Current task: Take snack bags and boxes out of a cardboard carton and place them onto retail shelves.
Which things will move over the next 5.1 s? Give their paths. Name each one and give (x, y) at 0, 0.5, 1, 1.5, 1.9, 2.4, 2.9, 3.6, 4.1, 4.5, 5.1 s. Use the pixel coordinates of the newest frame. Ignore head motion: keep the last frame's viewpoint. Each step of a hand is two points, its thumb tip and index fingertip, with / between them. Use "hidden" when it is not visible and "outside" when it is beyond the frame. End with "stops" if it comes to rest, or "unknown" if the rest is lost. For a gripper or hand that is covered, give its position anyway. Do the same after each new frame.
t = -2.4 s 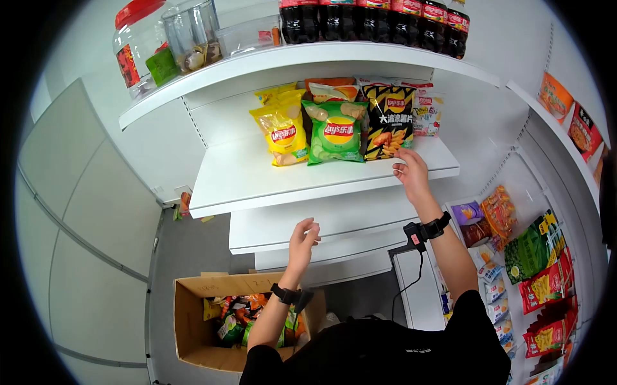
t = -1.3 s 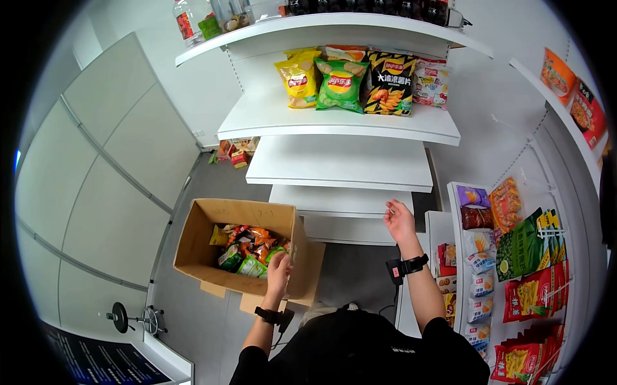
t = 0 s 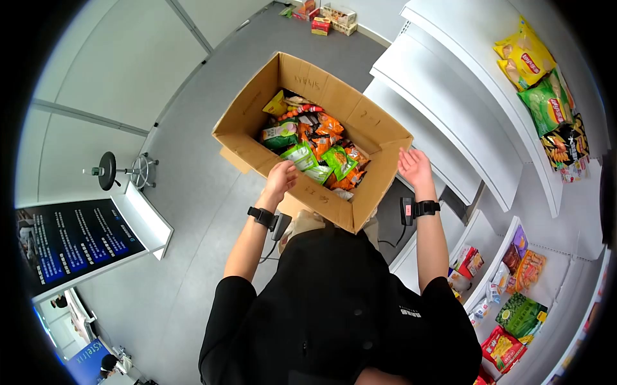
yellow Lay's chip bag: (276, 104) (276, 104) (276, 104) (276, 104) (278, 107) (287, 103) (308, 106) (359, 103) (435, 100) (531, 84) (524, 76)
left hand: (290, 163)/(292, 163) (290, 135)/(293, 139) (281, 117)/(281, 121) (273, 112)/(266, 112) (277, 112)/(274, 116) (287, 112)/(286, 112) (294, 116)/(295, 118) (347, 114)/(357, 111) (386, 127)/(391, 135) (378, 126)/(384, 127) (358, 118)/(365, 125)
right hand: (414, 150)/(409, 149) (384, 103)/(385, 107) (351, 98)/(357, 96) (353, 98)/(355, 96) (354, 97)/(356, 95) (355, 98)/(358, 96) (354, 97)/(358, 95) (358, 133)/(389, 109) (435, 115)/(456, 111) (539, 95)/(535, 86) (533, 84)/(535, 79)

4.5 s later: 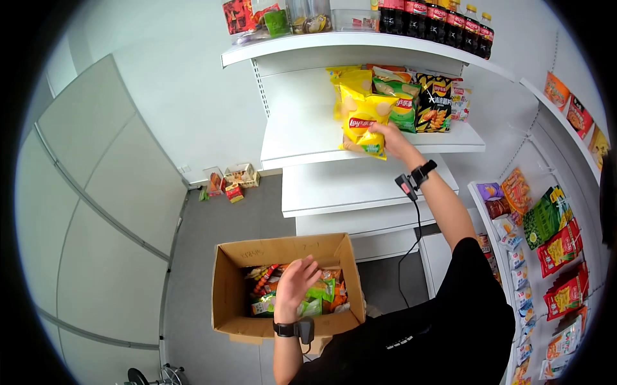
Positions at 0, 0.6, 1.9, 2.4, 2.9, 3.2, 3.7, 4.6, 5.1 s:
dark green Lay's taro chip bag: (263, 306) (263, 306) (263, 306) (263, 306) (263, 306) (263, 306) (263, 306) (267, 300) (300, 278)
left hand: (299, 264)/(304, 261) (286, 268)/(293, 269) (286, 274)/(292, 276) (293, 287)/(300, 288) (291, 298)/(296, 297) (285, 296)/(290, 296) (273, 301)/(276, 305) (273, 294)/(276, 295) (290, 289)/(292, 286)
right hand: (370, 128)/(364, 123) (367, 117)/(367, 109) (372, 126)/(386, 116) (347, 186)/(347, 184) (311, 238)/(316, 239) (298, 238)/(306, 238) (298, 238)/(307, 237) (301, 238)/(310, 237) (300, 242)/(312, 233)

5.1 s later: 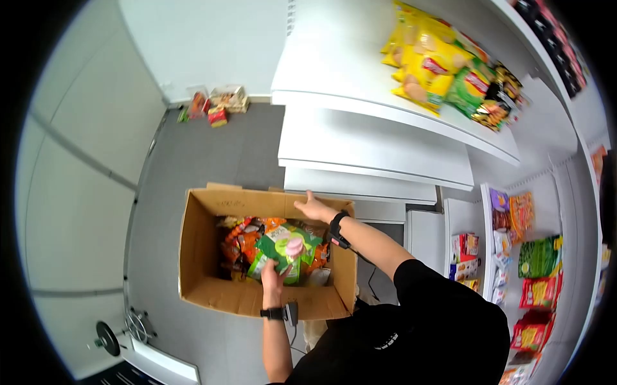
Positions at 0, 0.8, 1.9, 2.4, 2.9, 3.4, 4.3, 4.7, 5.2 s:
dark green Lay's taro chip bag: (288, 247) (303, 249) (347, 14) (345, 7) (348, 5) (355, 7) (361, 30) stops
left hand: (276, 261)/(278, 258) (285, 284)/(281, 292) (262, 286)/(263, 288) (260, 287)/(262, 289) (252, 289)/(253, 290) (253, 290)/(254, 290) (256, 275)/(260, 266) (245, 269)/(258, 270) (238, 277)/(249, 279)
right hand: (295, 203)/(311, 191) (309, 224)/(307, 220) (367, 1)/(375, 1) (372, 3)/(384, 2) (296, 10)/(308, 7) (319, 16)/(329, 6) (344, 20)/(340, 17) (366, 103)/(355, 96) (341, 198)/(340, 196)

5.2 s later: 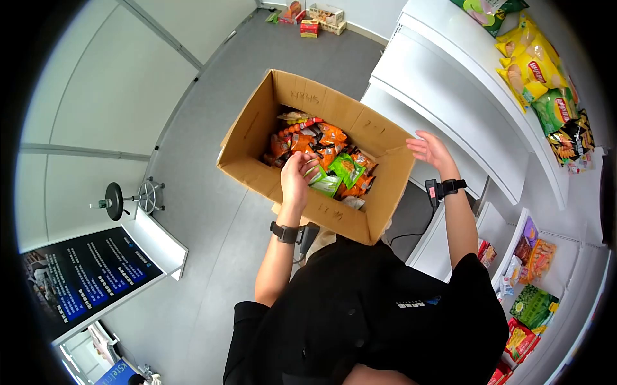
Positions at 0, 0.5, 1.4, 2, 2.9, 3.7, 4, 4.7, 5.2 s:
lime green snack bag: (328, 185) (328, 185) (328, 185) (333, 169) (355, 166) (366, 170) (379, 168) (387, 155) (405, 91)
left hand: (297, 153)/(307, 159) (299, 168)/(305, 171) (324, 184)/(325, 189) (325, 173)/(327, 173) (340, 175)/(346, 172) (346, 169)/(336, 155) (363, 176)/(361, 168) (364, 170)/(363, 165) (335, 177)/(331, 171)
right hand: (419, 131)/(416, 132) (406, 128)/(407, 132) (406, 125)/(405, 131) (407, 125)/(405, 130) (354, 185)/(359, 159) (379, 167)/(376, 168) (401, 163)/(390, 161) (401, 169)/(397, 159) (405, 102)/(406, 98)

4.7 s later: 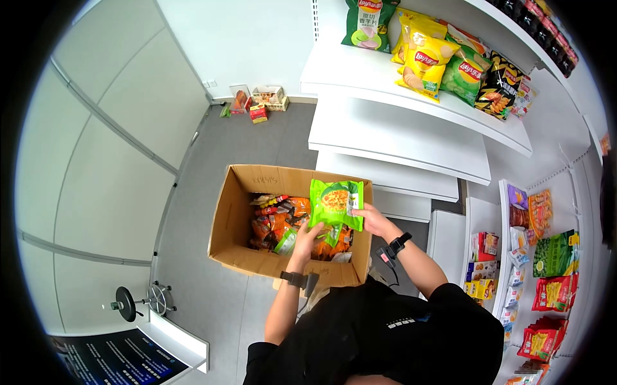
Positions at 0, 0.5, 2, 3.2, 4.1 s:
lime green snack bag: (336, 204) (339, 142) (331, 128) stops
lime green snack bag: (286, 242) (286, 242) (286, 242) (289, 238) (297, 248)
left hand: (320, 224)/(320, 220) (301, 238)/(299, 235) (295, 248)/(297, 247) (290, 236)/(289, 240) (281, 250)/(279, 251)
right hand: (352, 210)/(346, 204) (341, 153)/(342, 149) (354, 168)/(348, 177) (361, 175)/(361, 186) (360, 175)/(361, 186)

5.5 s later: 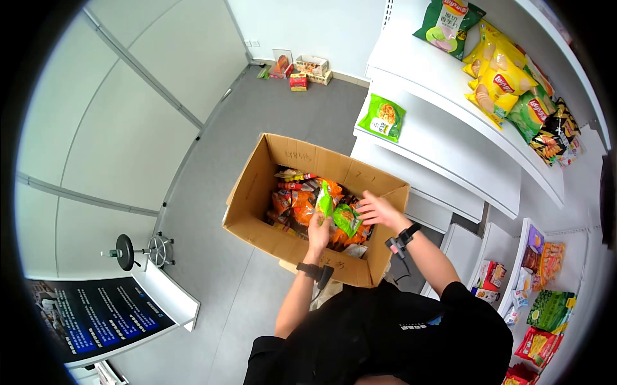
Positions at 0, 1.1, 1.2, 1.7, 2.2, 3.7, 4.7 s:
lime green snack bag: (324, 201) (361, 197) (361, 194) (387, 160) (384, 110) stops
left hand: (329, 218)/(327, 219) (348, 211)/(350, 206) (351, 209)/(352, 204) (358, 210)/(351, 196) (329, 215)/(320, 205) (320, 230)/(318, 229) (336, 213)/(336, 217)
right hand: (367, 192)/(361, 204) (380, 202)/(372, 197) (380, 208)/(373, 203) (399, 166)/(392, 162) (392, 107)/(389, 107) (371, 172)/(380, 163) (364, 170)/(371, 168)

